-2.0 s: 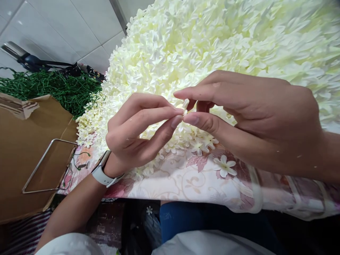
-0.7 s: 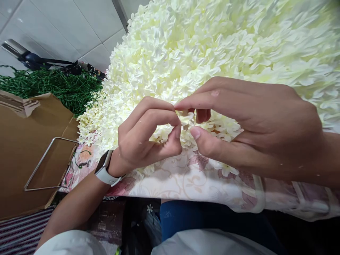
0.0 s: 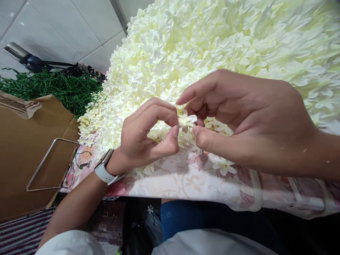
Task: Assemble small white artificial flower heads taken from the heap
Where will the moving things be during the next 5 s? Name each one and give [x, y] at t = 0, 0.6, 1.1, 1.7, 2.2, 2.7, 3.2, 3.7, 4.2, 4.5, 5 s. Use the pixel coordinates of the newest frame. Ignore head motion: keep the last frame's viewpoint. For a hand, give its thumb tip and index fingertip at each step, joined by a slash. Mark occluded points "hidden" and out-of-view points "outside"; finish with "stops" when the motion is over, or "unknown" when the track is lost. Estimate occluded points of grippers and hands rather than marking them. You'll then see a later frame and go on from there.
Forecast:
small white artificial flower head: [185, 119] [186, 108] [183, 121] [178, 114] [169, 109] hidden hidden hidden [178, 105] hidden hidden
small white artificial flower head: hidden hidden hidden [188, 124] [187, 121] [185, 139] [183, 166] [191, 127] [197, 94] [182, 100] [190, 119]
left hand: [175, 128]/[179, 130] [182, 124]/[183, 107] [166, 122]/[175, 128] [169, 122]/[175, 120] [171, 109]/[160, 111] [184, 84]/[184, 91] [206, 87]/[202, 101] [163, 57]/[183, 64] [196, 111]/[193, 91] [183, 106]/[171, 92] [193, 119]/[183, 110]
right hand: [190, 129]/[187, 120] [186, 118]/[188, 108] [187, 133]/[201, 125] [196, 131]/[205, 125] [195, 121]/[193, 119] [194, 145]/[148, 146] [197, 147]/[149, 148] [214, 127]/[192, 148] [198, 106]/[189, 90] [185, 115]/[169, 94] [194, 122]/[168, 113]

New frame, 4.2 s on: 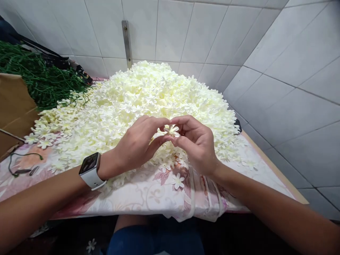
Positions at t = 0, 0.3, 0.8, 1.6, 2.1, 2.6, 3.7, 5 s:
small white artificial flower head: [172, 130] [163, 130] [166, 144] [168, 133] [168, 139] [168, 141] stops
left hand: [170, 139]/[171, 128] [163, 134]/[157, 123] [167, 144]/[162, 137] [167, 138]/[162, 142] [169, 146]/[166, 147] [168, 147]/[167, 149] [168, 146]/[166, 137] [170, 148]/[169, 139]
right hand: [171, 137]/[169, 126] [163, 140]/[157, 125] [167, 146]/[156, 137] [174, 141]/[173, 132] [169, 148]/[169, 139] [172, 149]/[167, 142] [171, 151]/[167, 144] [173, 151]/[171, 150]

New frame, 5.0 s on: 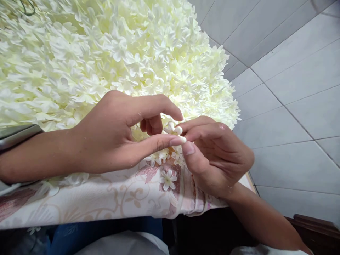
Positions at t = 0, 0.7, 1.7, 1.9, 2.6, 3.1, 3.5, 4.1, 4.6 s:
small white artificial flower head: [174, 129] [179, 131] [175, 131] [176, 130] [174, 131] [175, 136] [175, 140] [175, 144] [172, 141]
left hand: [179, 141]/[177, 126] [173, 126]/[179, 125] [169, 138]/[183, 126] [172, 136]/[179, 122] [168, 133]/[173, 125] [170, 139]/[170, 134] [170, 143]/[171, 138] [164, 148]/[173, 139] [159, 141]/[172, 136]
right hand: [180, 145]/[183, 145] [189, 142]/[181, 140] [185, 141]/[183, 136] [189, 136]/[185, 136] [183, 136]/[183, 139] [180, 141]/[182, 145] [178, 144]/[183, 150] [179, 148]/[183, 154] [175, 150]/[179, 151]

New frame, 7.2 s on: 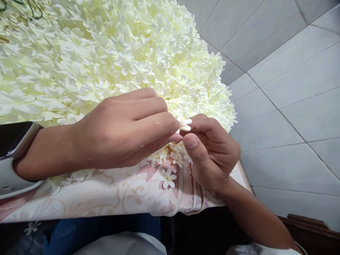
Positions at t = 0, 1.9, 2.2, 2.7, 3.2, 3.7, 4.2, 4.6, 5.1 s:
small white artificial flower head: [183, 124] [177, 124] [176, 126] [176, 133] [177, 139] [178, 137] [177, 132] [177, 129] [184, 141]
left hand: [172, 137]/[168, 140] [168, 134]/[149, 148] [166, 143]/[148, 144] [172, 139]/[146, 152] [168, 148]/[158, 149] [169, 139]/[163, 143] [159, 111]/[151, 119] [171, 138]/[148, 140] [163, 106]/[152, 114]
right hand: [185, 139]/[181, 140] [176, 143]/[173, 142] [175, 143]/[173, 145] [171, 145]/[173, 149] [178, 144]/[182, 151] [179, 151]/[184, 157] [183, 152]/[187, 157] [171, 141]/[174, 147] [184, 143]/[186, 151]

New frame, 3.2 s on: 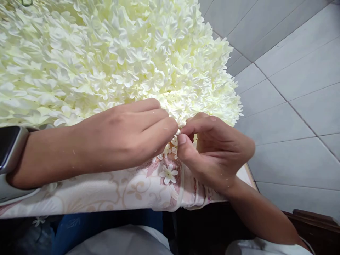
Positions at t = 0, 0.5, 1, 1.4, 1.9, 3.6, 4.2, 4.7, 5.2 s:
small white artificial flower head: [178, 132] [179, 131] [178, 126] [178, 121] [186, 134] [181, 125] [180, 124] [181, 124] hidden
left hand: [169, 142]/[158, 144] [169, 133]/[164, 138] [159, 102]/[150, 112] [172, 131]/[147, 135] [163, 97]/[150, 105] [170, 130]/[160, 129] [168, 130]/[161, 134] [172, 124]/[164, 137] [170, 131]/[162, 136]
right hand: [179, 138]/[183, 145] [180, 145]/[185, 152] [185, 146]/[189, 152] [172, 135]/[175, 141] [185, 137]/[188, 145] [181, 136]/[179, 141] [180, 138]/[180, 144] [178, 139]/[179, 141] [178, 139]/[178, 139]

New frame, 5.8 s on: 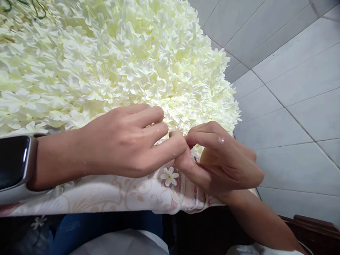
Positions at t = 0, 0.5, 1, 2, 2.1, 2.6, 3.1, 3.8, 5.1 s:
left hand: [169, 142]/[160, 144] [178, 151]/[166, 149] [169, 138]/[163, 148] [181, 139]/[172, 140] [183, 141]/[174, 143] [175, 131]/[166, 144] [178, 139]/[171, 149] [180, 133]/[178, 132] [179, 135]/[173, 139]
right hand: [179, 144]/[184, 150] [180, 146]/[185, 153] [178, 147]/[182, 156] [177, 144]/[182, 146] [176, 144]/[183, 147] [180, 144]/[185, 150] [178, 144]/[184, 148] [184, 143]/[186, 147] [182, 141]/[185, 141]

